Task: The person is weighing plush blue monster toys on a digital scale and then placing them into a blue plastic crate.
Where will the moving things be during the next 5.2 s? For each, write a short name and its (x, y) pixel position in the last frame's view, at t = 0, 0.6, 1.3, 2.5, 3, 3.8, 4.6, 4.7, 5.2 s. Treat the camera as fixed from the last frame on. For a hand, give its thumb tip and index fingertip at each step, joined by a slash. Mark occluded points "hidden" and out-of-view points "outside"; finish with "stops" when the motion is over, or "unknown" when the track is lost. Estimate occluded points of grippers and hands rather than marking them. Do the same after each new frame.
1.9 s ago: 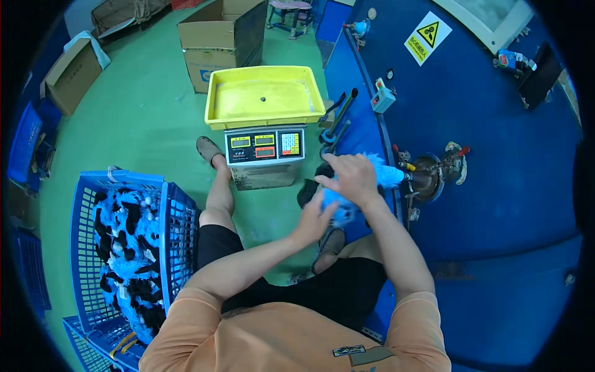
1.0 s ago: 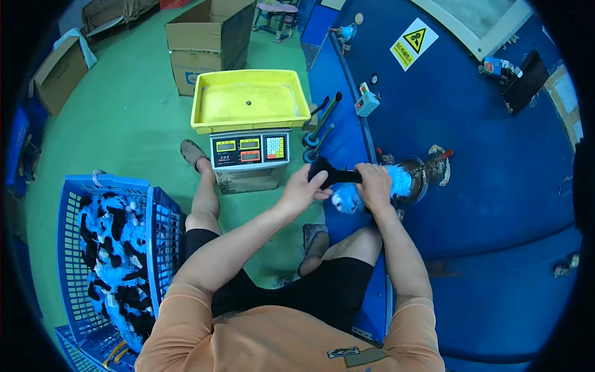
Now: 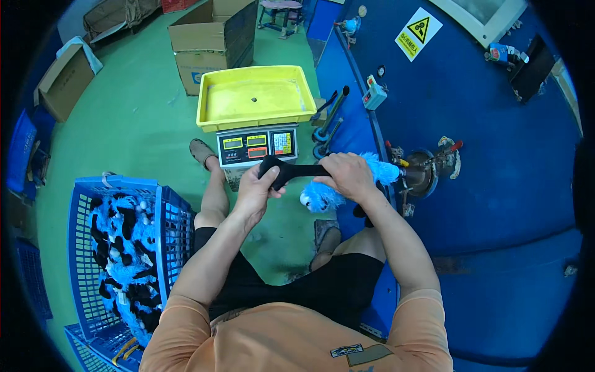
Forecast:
blue plush monster toy: (346, 179) (355, 174) (345, 173) (339, 169) (348, 173) (352, 170) (347, 171) (353, 169) (354, 174)
left hand: (275, 171)/(277, 167) (328, 172)/(323, 153) (311, 164)/(309, 159) (307, 162)/(303, 143) (335, 168)/(329, 155) (328, 167)/(318, 147) (322, 177)/(316, 163) (327, 175)/(321, 159) (316, 182)/(311, 174)
right hand: (319, 177)/(327, 165) (360, 138)/(369, 151) (342, 170)/(345, 158) (330, 167)/(338, 158) (363, 150)/(367, 156) (364, 150)/(368, 158) (349, 150)/(356, 160) (361, 148)/(366, 158) (355, 150)/(363, 159)

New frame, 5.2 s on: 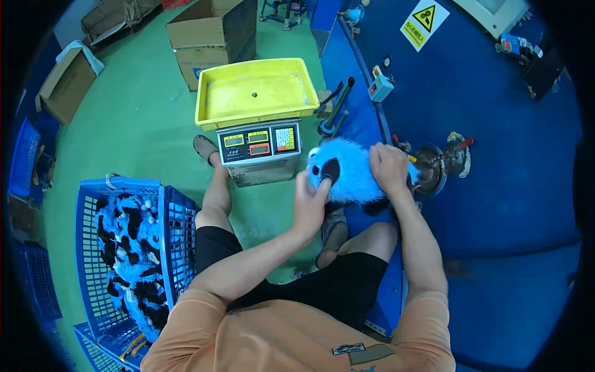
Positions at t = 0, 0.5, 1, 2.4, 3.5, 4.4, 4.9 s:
blue plush monster toy: (358, 172) (351, 168) (321, 169) (320, 161) (302, 159) (212, 84) (245, 96)
left hand: (319, 181)/(314, 172) (319, 181)/(309, 166) (308, 190)/(303, 176) (323, 184)/(319, 178) (302, 172)/(301, 171) (194, 95)/(205, 105) (244, 123)/(246, 129)
right hand: (359, 146)/(368, 156) (363, 144)/(370, 155) (328, 143)/(339, 151) (349, 143)/(355, 150) (334, 138)/(340, 145) (345, 140)/(350, 146) (344, 140)/(351, 147)

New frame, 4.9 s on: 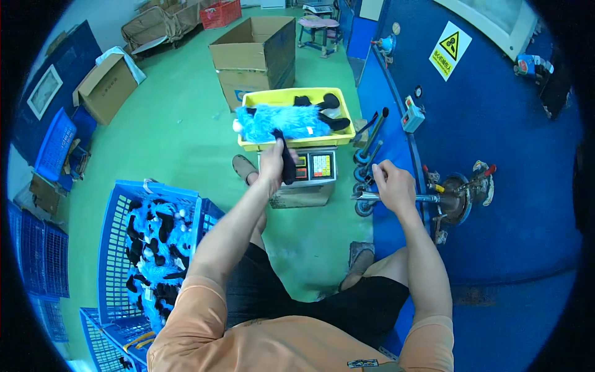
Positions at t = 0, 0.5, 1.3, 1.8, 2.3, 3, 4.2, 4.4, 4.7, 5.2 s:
blue plush monster toy: (286, 122) (286, 122) (288, 120) (267, 187) (281, 201) (340, 191) (370, 199) (385, 196) (367, 195) (295, 189)
left hand: (284, 147)/(286, 153) (255, 192)/(260, 192) (284, 126)/(286, 137) (245, 210)/(253, 207) (259, 206)/(280, 211) (324, 202)/(330, 216) (387, 211)/(382, 234) (396, 213)/(390, 235) (381, 214)/(375, 237) (291, 203)/(294, 224)
right hand: (377, 169)/(383, 176) (374, 170)/(382, 179) (376, 170)/(382, 176) (337, 182)/(326, 174) (335, 204)/(338, 206) (390, 203)/(399, 186) (403, 173)/(406, 180) (420, 175)/(423, 182) (404, 172)/(408, 182) (371, 172)/(369, 164)

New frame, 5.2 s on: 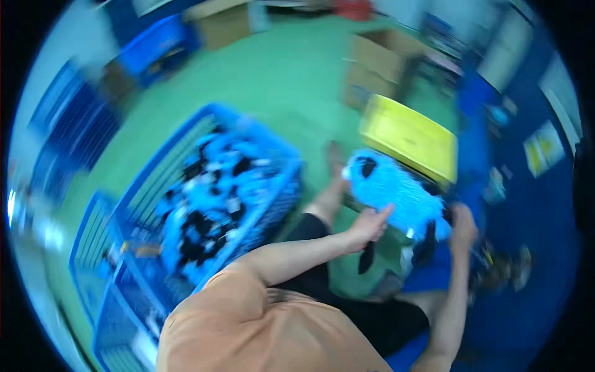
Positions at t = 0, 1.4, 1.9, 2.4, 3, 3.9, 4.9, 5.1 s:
blue plush monster toy: hidden (212, 185) (324, 159) (427, 217) (454, 246) (448, 227) (461, 250) (458, 250)
left hand: (388, 205)/(380, 223) (209, 182)/(210, 180) (298, 156)/(310, 147) (415, 226)/(418, 217) (416, 269)/(423, 254) (421, 233)/(427, 223) (427, 229)/(430, 220) (419, 233)/(420, 230)
right hand: (453, 214)/(452, 207) (443, 206)/(441, 217) (351, 203)/(354, 196) (449, 243)/(454, 235) (483, 271)/(488, 263) (467, 215)/(462, 214) (447, 243)/(451, 235) (442, 237)/(445, 227)

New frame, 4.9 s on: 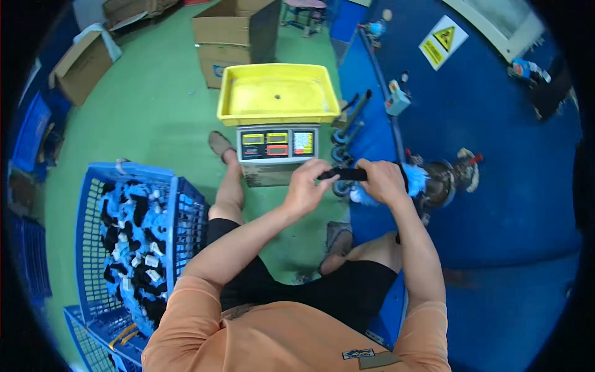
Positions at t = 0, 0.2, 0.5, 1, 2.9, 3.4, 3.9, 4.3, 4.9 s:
blue plush monster toy: (386, 183) (382, 185) (381, 183) (400, 187) (387, 181) (367, 177) (357, 177) (362, 188) (398, 182)
left hand: (334, 180)/(333, 170) (327, 188)/(327, 185) (311, 182)/(312, 175) (331, 181)/(329, 180) (323, 174)/(323, 168) (288, 185)/(288, 179) (321, 166)/(326, 159) (331, 198)/(334, 185) (345, 172)/(346, 175)
right hand: (367, 180)/(367, 171) (357, 179)/(356, 167) (357, 181)/(357, 167) (381, 179)/(380, 169) (361, 179)/(363, 169) (334, 177)/(338, 166) (355, 217)/(351, 201) (335, 170)/(339, 149) (377, 180)/(378, 169)

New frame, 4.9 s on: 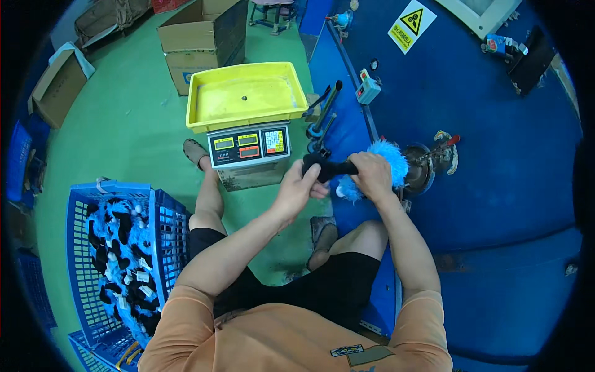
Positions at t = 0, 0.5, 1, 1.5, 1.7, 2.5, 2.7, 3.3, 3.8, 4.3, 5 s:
blue plush monster toy: (374, 171) (363, 172) (340, 175) (346, 167) (344, 161) (343, 161) (340, 173) (337, 172) (321, 170) (350, 167) (319, 168)
left hand: (316, 167)/(318, 170) (301, 169)/(302, 169) (261, 178)/(266, 172) (324, 174)/(317, 152) (319, 165)/(310, 153) (313, 147)/(308, 142) (309, 180)/(308, 173) (295, 171)/(298, 164) (297, 170)/(295, 155) (320, 168)/(313, 149) (288, 170)/(281, 150)
right hand: (352, 171)/(352, 160) (331, 175)/(340, 164) (299, 174)/(313, 165) (357, 131)/(362, 143) (354, 136)/(365, 134) (337, 165)/(343, 158) (338, 167)/(342, 157) (331, 168)/(337, 162) (319, 149)/(330, 151) (353, 140)/(358, 150) (331, 141)/(338, 149)

